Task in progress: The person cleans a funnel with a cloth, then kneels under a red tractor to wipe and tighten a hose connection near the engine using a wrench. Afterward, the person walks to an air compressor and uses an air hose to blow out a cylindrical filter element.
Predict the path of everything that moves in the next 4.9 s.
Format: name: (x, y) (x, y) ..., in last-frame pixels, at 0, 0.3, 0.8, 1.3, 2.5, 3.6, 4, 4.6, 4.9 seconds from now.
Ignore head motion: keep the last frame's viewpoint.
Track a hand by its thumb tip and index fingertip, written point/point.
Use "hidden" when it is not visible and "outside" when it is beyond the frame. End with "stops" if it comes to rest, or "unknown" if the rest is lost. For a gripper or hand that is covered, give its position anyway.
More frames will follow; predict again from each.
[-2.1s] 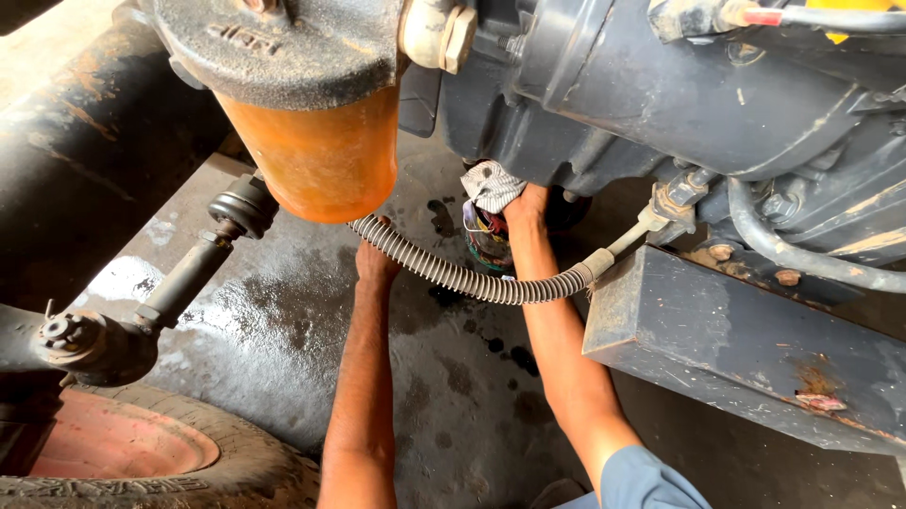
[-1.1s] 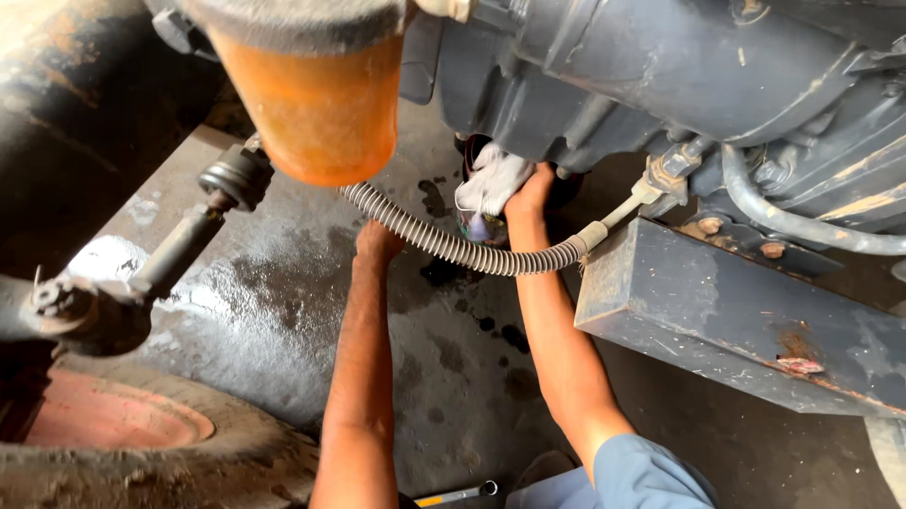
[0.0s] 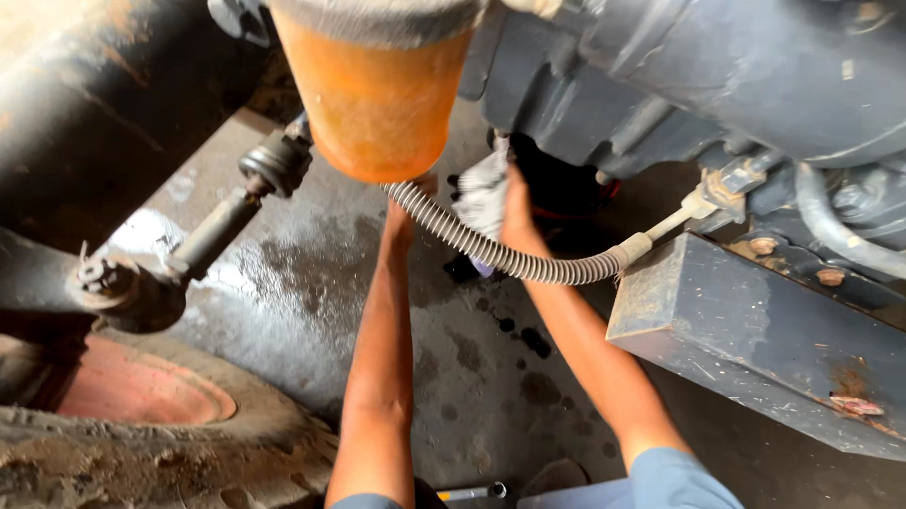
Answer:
striped white cloth: (481, 195) (465, 177) (427, 179) (386, 182) (451, 171) (364, 170) (377, 171) (382, 179) (384, 178)
ring wrench with yellow band: (467, 493) (467, 493) (467, 493) hidden (443, 251) (469, 157) (468, 159) (490, 191) (490, 185)
left hand: (434, 200)/(433, 189) (465, 179)/(469, 171) (361, 184)/(370, 196) (363, 169)/(359, 161) (435, 166)/(438, 161) (361, 178)/(351, 172) (375, 185)/(363, 172) (385, 186)/(378, 175) (390, 186)/(380, 172)
right hand: (501, 168)/(487, 169) (474, 164)/(471, 166) (408, 390)/(409, 388) (452, 487)/(449, 481) (436, 249)/(431, 248) (499, 137)/(485, 133) (503, 136)/(493, 133) (515, 147)/(506, 140) (515, 145)/(506, 135)

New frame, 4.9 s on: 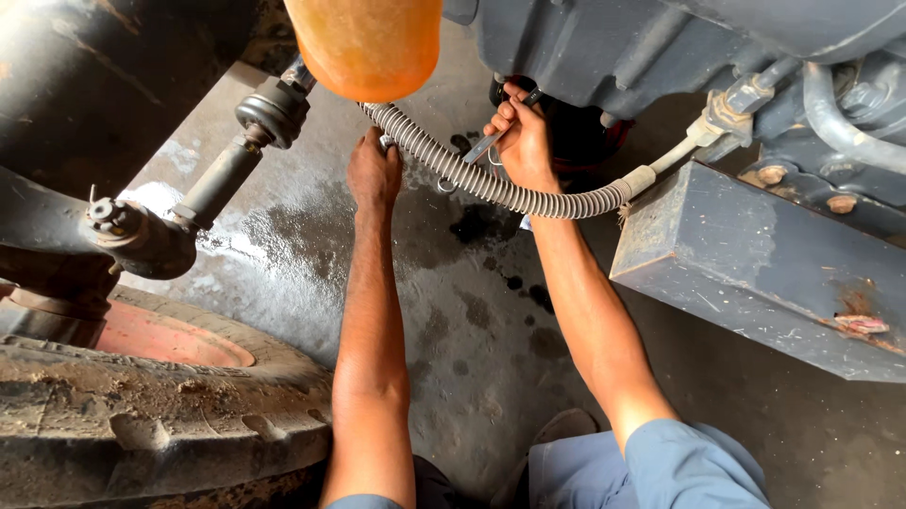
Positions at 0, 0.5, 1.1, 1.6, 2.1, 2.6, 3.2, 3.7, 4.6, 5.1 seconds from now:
striped white cloth: (386, 140) (391, 149) (396, 158) (402, 165) (390, 148) (378, 141) (359, 146) (409, 253) outside hidden
ring wrench with yellow band: (491, 137) (491, 134) (467, 99) (466, 94) (472, 93) (465, 102) (470, 103) (412, 251) hidden hidden
left hand: (392, 148)/(382, 134) (391, 158)/(384, 152) (398, 166)/(390, 162) (406, 173)/(398, 165) (394, 156)/(385, 145) (377, 151)/(372, 147) (353, 154)/(346, 147) (419, 242)/(415, 266) unknown
right hand: (517, 99)/(507, 88) (521, 96)/(511, 91) (505, 77)/(512, 65) (494, 85)/(497, 69) (458, 85)/(455, 85) (442, 83)/(452, 97) (426, 74)/(424, 77) (426, 288)/(425, 282) unknown

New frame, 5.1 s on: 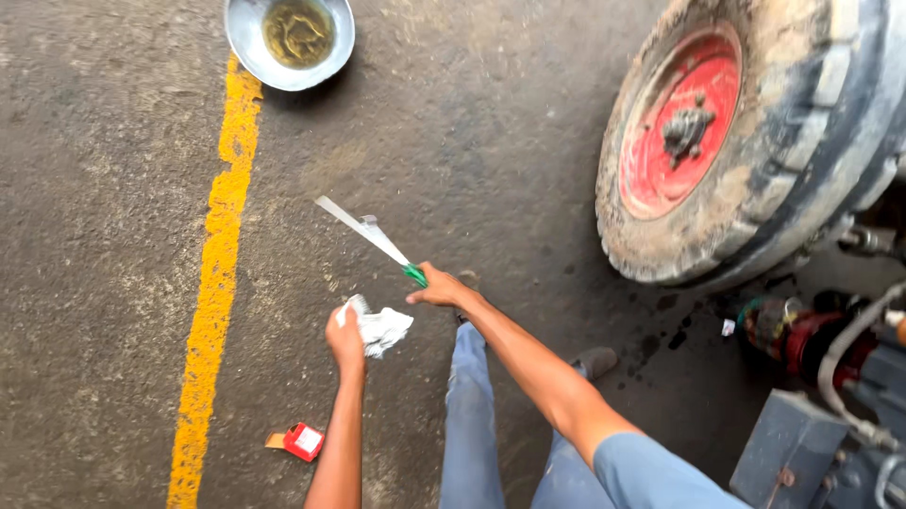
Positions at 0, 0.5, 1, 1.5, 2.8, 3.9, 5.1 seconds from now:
striped white cloth: (379, 328) (584, 305) outside outside outside outside outside
green-handled screwdriver: (377, 242) (395, 339) hidden hidden hidden hidden hidden
left hand: (350, 301)/(353, 298) (600, 314)/(602, 281) outside outside outside outside outside
right hand: (411, 295)/(422, 275) (594, 266)/(563, 256) outside/(873, 455) outside outside unknown

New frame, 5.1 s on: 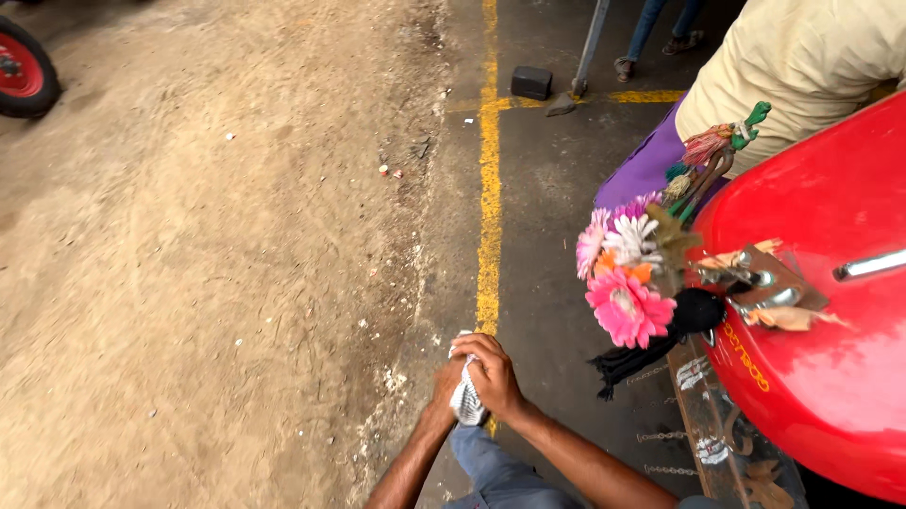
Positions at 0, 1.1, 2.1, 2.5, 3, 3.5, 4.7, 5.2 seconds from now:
striped white cloth: (467, 389) (563, 70) outside outside outside outside outside outside
left hand: (487, 373)/(481, 366) (554, 50)/(559, 45) outside outside outside outside outside outside
right hand: (471, 363)/(459, 352) (577, 79)/(574, 75) outside outside outside outside outside outside

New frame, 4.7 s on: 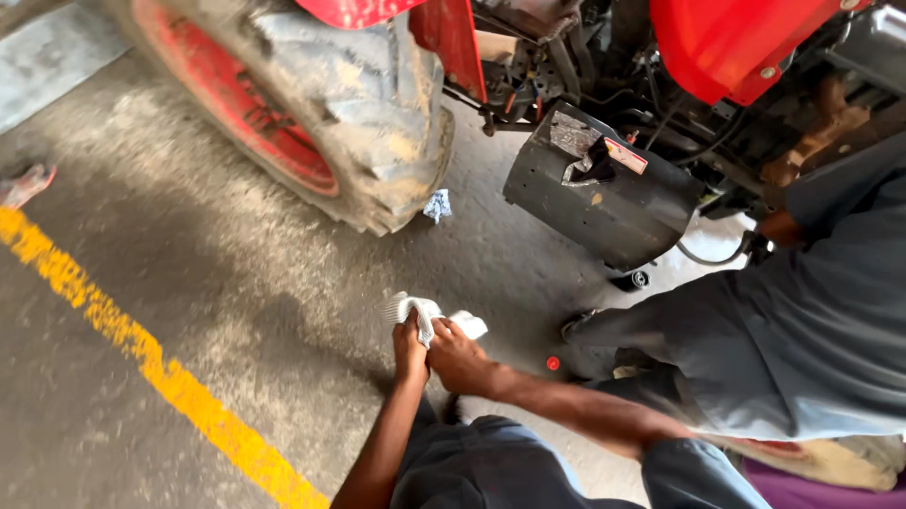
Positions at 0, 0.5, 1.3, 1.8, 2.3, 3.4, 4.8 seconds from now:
striped white cloth: (432, 317) (442, 201) (455, 127) (487, 50) (296, 88) outside outside
left hand: (412, 309)/(425, 307) (446, 216)/(457, 205) (446, 98)/(458, 104) (467, 53)/(478, 65) (306, 63)/(315, 64) outside outside
right hand: (442, 367)/(434, 353) (470, 169)/(458, 169) (461, 150)/(463, 156) outside/(518, 1) (363, 67)/(355, 80) outside outside

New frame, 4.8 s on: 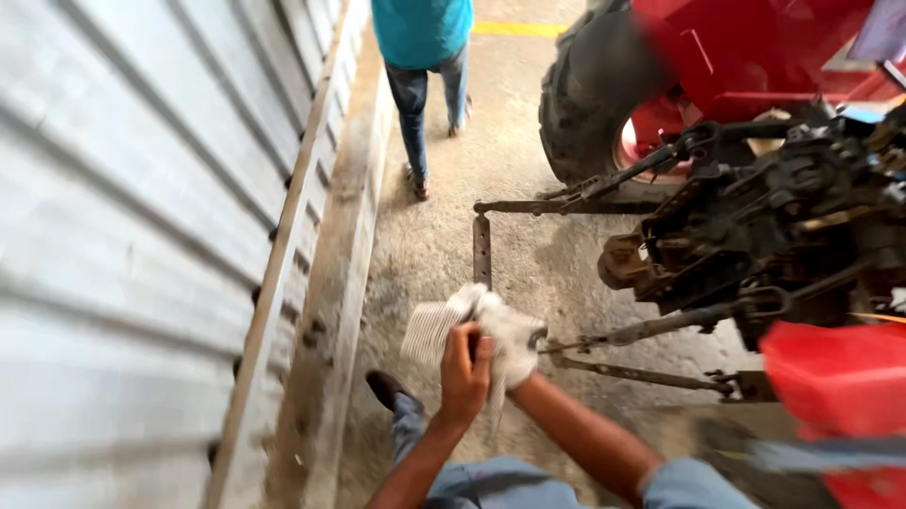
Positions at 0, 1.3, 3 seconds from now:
striped white cloth: (474, 335) outside outside
left hand: (482, 340)/(479, 332) outside outside
right hand: (482, 316)/(468, 304) outside outside

